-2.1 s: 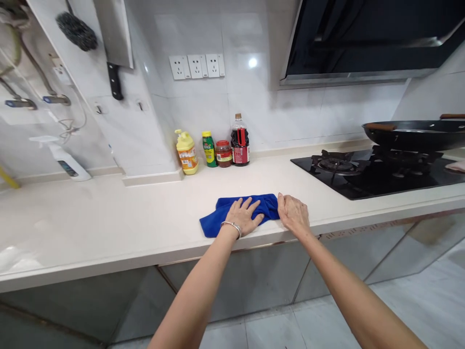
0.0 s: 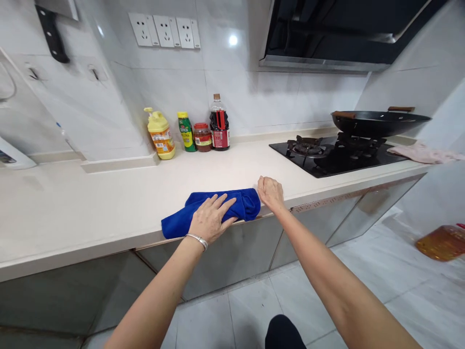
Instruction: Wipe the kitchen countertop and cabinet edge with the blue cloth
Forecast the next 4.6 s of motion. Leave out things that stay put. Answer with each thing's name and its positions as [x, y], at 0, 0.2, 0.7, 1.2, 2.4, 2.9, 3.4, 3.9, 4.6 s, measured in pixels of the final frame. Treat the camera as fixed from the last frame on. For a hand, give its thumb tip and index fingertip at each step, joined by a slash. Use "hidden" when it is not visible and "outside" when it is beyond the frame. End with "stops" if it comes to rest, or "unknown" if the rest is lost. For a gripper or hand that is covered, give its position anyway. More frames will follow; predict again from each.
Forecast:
blue cleaning cloth: [212, 211] [187, 216] [180, 216] [196, 209] [194, 219] [178, 206] [167, 278] [173, 123] [198, 214]
left hand: [234, 217]/[233, 199] [214, 219]/[212, 201] [211, 216]/[207, 198] [217, 198]/[214, 192] [167, 230]/[163, 228] [125, 198]/[131, 191] [81, 203]/[62, 214] [99, 110]/[97, 111] [146, 251]/[159, 246]
right hand: [262, 178]/[262, 186] [262, 179]/[261, 187] [259, 178]/[259, 187] [259, 178]/[260, 187] [215, 198]/[211, 197] [222, 177]/[214, 174] [246, 161]/[230, 160] [235, 95]/[221, 96] [247, 228]/[235, 228]

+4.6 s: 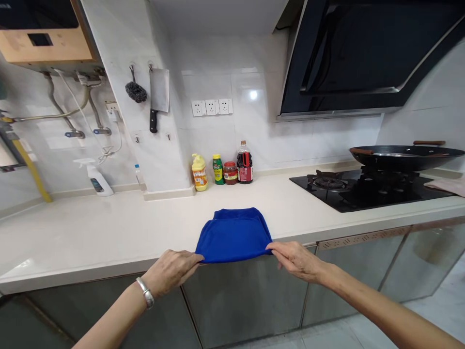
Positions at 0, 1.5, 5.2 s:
blue cleaning cloth: [234, 237] [321, 221] [111, 209]
left hand: [196, 263]/[203, 261] [170, 242]/[167, 234] unknown
right hand: [275, 252]/[264, 252] [295, 221]/[294, 212] [90, 184]/[102, 179]

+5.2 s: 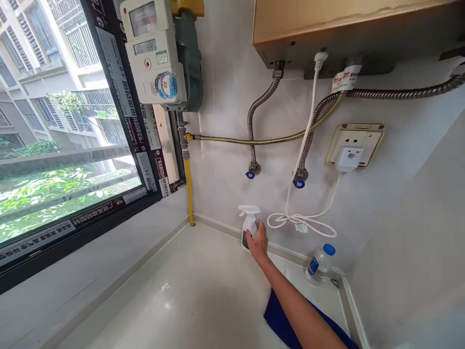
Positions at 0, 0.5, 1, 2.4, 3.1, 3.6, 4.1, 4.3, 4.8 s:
white spray bottle: [249, 229] [244, 233] [216, 344] hidden hidden hidden hidden hidden hidden
right hand: [249, 231]/[257, 221] [244, 226]/[247, 221] [229, 307]/[237, 295] outside unknown

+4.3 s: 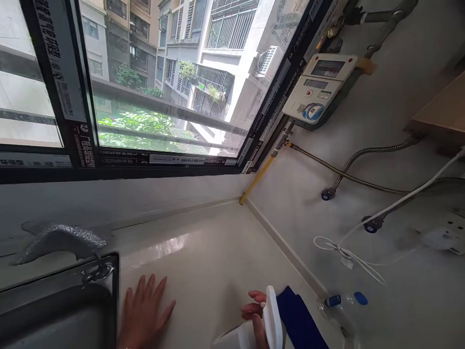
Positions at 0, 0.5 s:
right hand: [254, 310]/[255, 300] [251, 299]/[246, 310]

